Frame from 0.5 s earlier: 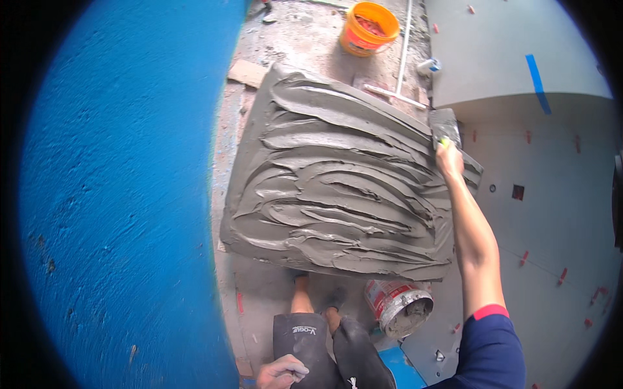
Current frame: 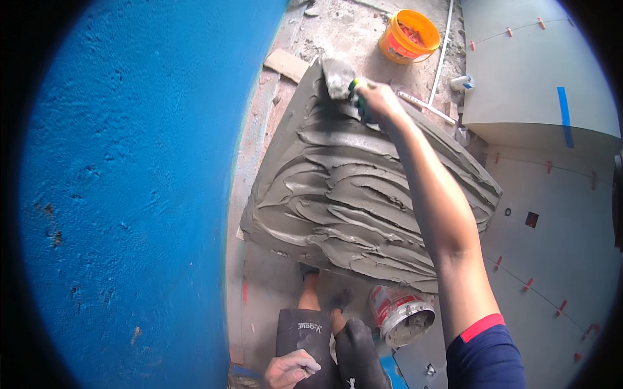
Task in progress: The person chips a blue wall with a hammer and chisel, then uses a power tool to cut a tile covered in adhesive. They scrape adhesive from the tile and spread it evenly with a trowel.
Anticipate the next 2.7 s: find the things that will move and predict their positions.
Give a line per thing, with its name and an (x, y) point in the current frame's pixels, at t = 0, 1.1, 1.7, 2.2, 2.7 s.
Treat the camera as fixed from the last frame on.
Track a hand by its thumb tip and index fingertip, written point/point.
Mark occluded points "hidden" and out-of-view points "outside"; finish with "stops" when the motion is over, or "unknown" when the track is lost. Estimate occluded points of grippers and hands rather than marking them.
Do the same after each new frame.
metal trowel with green handle: (344, 83) (296, 169) (233, 246) (297, 282) (286, 269)
left hand: (304, 372)/(316, 371) (312, 372)/(324, 369) (294, 378)/(310, 375) (300, 377)/(314, 373) (317, 385)/(326, 380)
right hand: (357, 89)/(358, 94) (318, 196)/(322, 174) (249, 259)/(256, 248) (323, 311)/(325, 299) (295, 298)/(299, 288)

